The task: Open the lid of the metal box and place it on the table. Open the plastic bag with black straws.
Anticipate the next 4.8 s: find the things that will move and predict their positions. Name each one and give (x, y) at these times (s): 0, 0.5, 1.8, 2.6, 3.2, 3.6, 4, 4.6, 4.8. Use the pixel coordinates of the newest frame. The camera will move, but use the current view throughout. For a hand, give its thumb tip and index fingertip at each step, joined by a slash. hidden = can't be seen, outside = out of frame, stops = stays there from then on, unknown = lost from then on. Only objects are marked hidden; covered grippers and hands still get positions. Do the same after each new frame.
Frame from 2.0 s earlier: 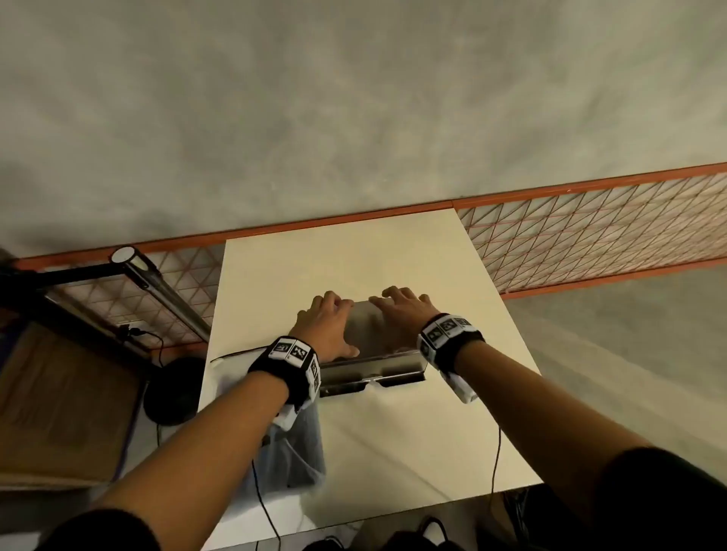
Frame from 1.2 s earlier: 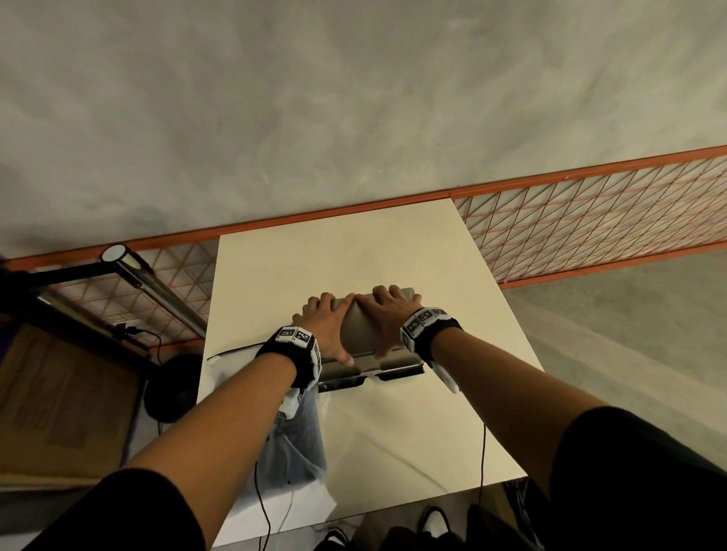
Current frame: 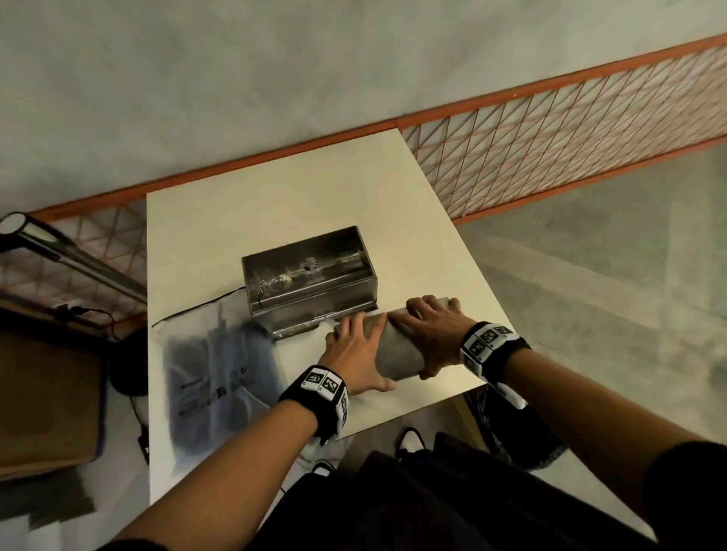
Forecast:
metal box lid: (394, 343) (420, 364) (426, 358) (431, 350) stops
translucent plastic zip bag: (219, 377) (219, 377) (219, 377) (219, 377) (189, 381) (172, 392) (128, 399) (105, 408) (108, 408)
bundle of black straws: (220, 386) (220, 386) (220, 386) (220, 386) (193, 390) (182, 401) (141, 407) (118, 423) (120, 421)
left hand: (397, 387)/(383, 315) (415, 403)/(403, 336) (415, 396)/(406, 337) (310, 370)/(309, 363) (198, 384)/(161, 400) (212, 392)/(198, 403) (186, 420)/(175, 396) (163, 397)/(146, 378) (154, 391)/(142, 383)
right hand: (422, 382)/(387, 313) (444, 398)/(410, 330) (454, 390)/(421, 326) (361, 365)/(365, 352) (254, 381)/(275, 370) (222, 394)/(243, 375) (185, 397)/(191, 359) (183, 350)/(195, 358) (193, 341)/(187, 343)

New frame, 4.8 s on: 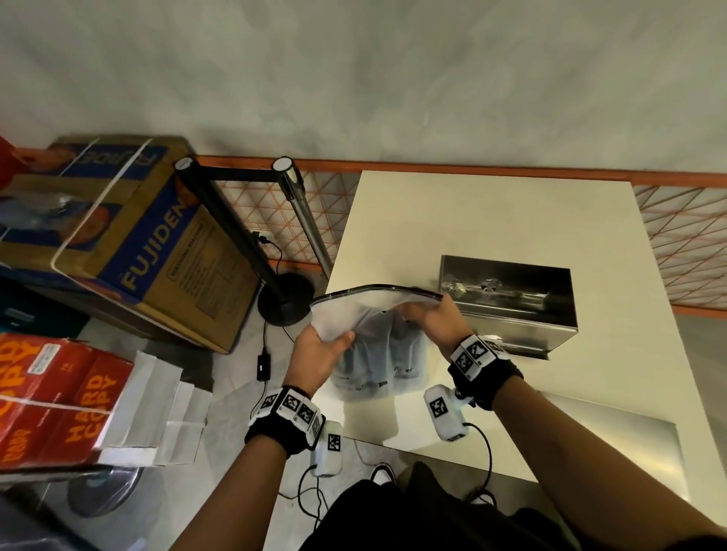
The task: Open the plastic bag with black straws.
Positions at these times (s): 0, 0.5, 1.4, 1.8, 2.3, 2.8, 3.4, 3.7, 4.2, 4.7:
translucent plastic zip bag: (375, 339) (376, 342) (397, 353) (398, 356) (392, 356) (389, 359) (390, 354) (388, 361) stops
bundle of black straws: (378, 352) (376, 354) (399, 361) (401, 364) (392, 367) (389, 370) (390, 364) (388, 370) stops
left hand: (350, 335)/(344, 323) (336, 293)/(313, 259) (414, 294)/(416, 293) (407, 296)/(410, 297) (382, 302)/(383, 297) (387, 302)/(391, 297) (358, 301)/(361, 296) (365, 301)/(369, 294) (336, 303)/(339, 297) (325, 301)/(328, 294)
right hand: (401, 311)/(397, 310) (417, 296)/(413, 300) (422, 299)/(428, 305) (426, 303)/(432, 313) (437, 303)/(445, 313) (394, 299)/(400, 300) (414, 294)/(419, 299) (368, 302)/(375, 297) (374, 302)/(379, 304) (377, 300)/(383, 302)

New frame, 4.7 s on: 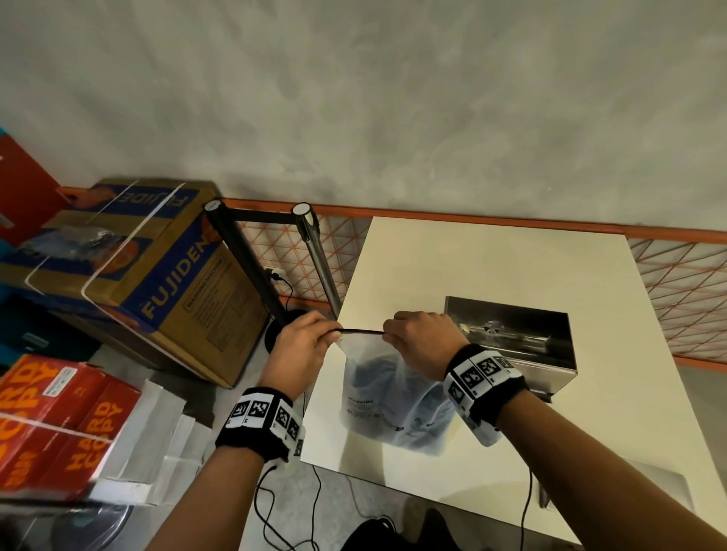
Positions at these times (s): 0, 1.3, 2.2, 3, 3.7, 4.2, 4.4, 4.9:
translucent plastic zip bag: (392, 393) (400, 391) (412, 378) (420, 357) (409, 387) (414, 395) stops
bundle of black straws: (394, 402) (402, 398) (413, 388) (419, 334) (417, 381) stops
left hand: (336, 333)/(340, 326) (358, 335)/(369, 330) (352, 327)/(364, 323) (385, 334)/(384, 316) (405, 342)/(410, 357) (391, 341)/(392, 357) (412, 345)/(411, 347) (392, 332)/(392, 337)
right hand: (385, 333)/(390, 336) (413, 342)/(376, 326) (447, 337)/(461, 343) (456, 333)/(455, 303) (420, 354)/(431, 362) (442, 351)/(439, 364) (441, 355)/(434, 363) (430, 349)/(429, 357)

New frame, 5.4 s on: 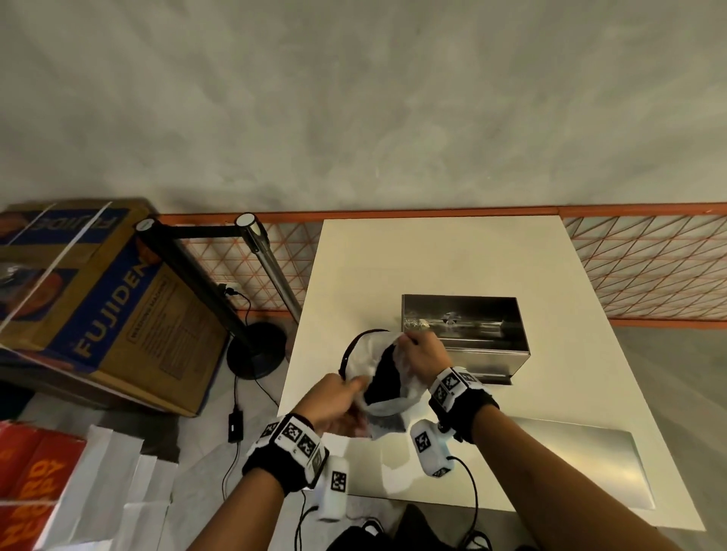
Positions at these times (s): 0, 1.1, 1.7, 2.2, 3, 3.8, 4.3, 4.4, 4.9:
bundle of black straws: (384, 378) (378, 380) (382, 396) (390, 412) (389, 402) (375, 371) (386, 372) (385, 375) (398, 387)
left hand: (367, 377)/(364, 405) (344, 371)/(332, 338) (363, 360)/(363, 371) (367, 357)/(370, 376) (360, 359)/(362, 370) (345, 386)/(352, 380) (343, 379)/(350, 380) (347, 365)/(353, 365) (345, 378)/(346, 383)
right hand: (399, 338)/(401, 355) (405, 378)/(405, 381) (404, 357)/(401, 364) (400, 362)/(399, 373) (397, 365)/(399, 354) (400, 378)/(390, 363) (412, 374)/(406, 378) (411, 378)/(402, 378) (423, 377)/(420, 378)

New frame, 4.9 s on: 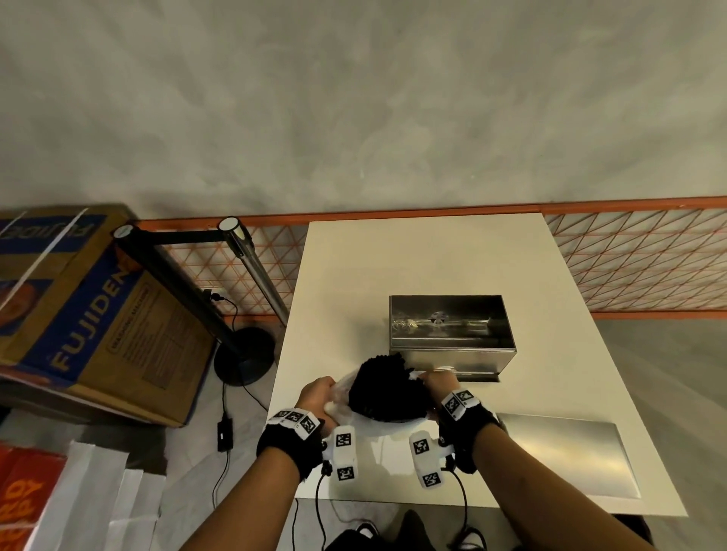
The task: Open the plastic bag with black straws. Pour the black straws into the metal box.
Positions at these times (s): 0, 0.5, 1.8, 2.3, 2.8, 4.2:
translucent plastic zip bag: (373, 403) (375, 407) (385, 400) (396, 419) (391, 408) (461, 351)
bundle of black straws: (387, 389) (389, 384) (378, 375) (392, 382) (390, 378) (418, 329)
left hand: (334, 382)/(335, 388) (351, 375)/(357, 383) (363, 377)/(366, 375) (381, 441)/(369, 383) (378, 414)/(373, 396) (422, 368)/(410, 302)
right hand: (412, 378)/(409, 379) (403, 369)/(400, 379) (386, 413)/(397, 361) (411, 410)/(410, 397) (415, 407)/(419, 397) (440, 355)/(435, 317)

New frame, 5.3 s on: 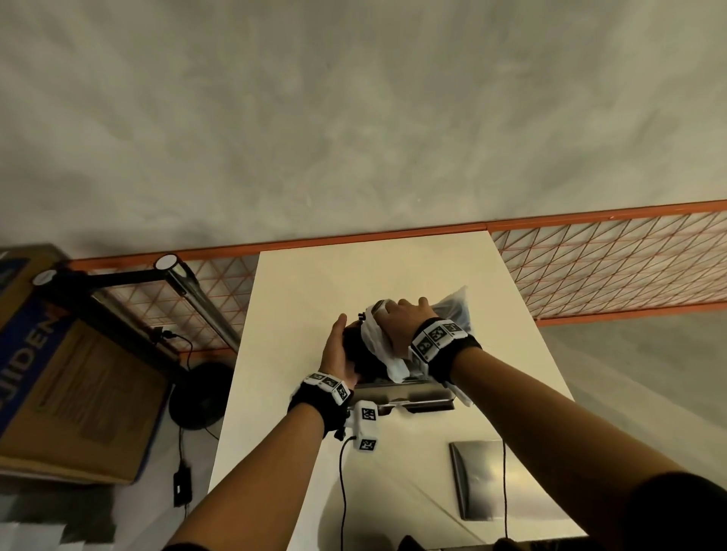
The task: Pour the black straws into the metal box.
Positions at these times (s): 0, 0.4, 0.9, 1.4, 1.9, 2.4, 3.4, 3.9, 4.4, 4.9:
bundle of black straws: (369, 347) (370, 347) (373, 348) (372, 350) (401, 348) (396, 336) (393, 336) stops
left hand: (348, 317)/(374, 326) (364, 318)/(380, 326) (367, 318)/(384, 329) (361, 322)/(374, 330) (370, 328)/(382, 333) (364, 328)/(369, 334) (357, 328)/(367, 331) (363, 333)/(372, 336) (364, 329)/(374, 333) (361, 328)/(373, 328)
right hand: (389, 339)/(384, 315) (397, 354)/(383, 323) (392, 355)/(382, 326) (396, 361)/(387, 336) (428, 302)/(438, 290) (418, 296)/(434, 278) (410, 294)/(421, 285) (412, 297)/(423, 292) (398, 299)/(404, 265) (390, 287)/(392, 278)

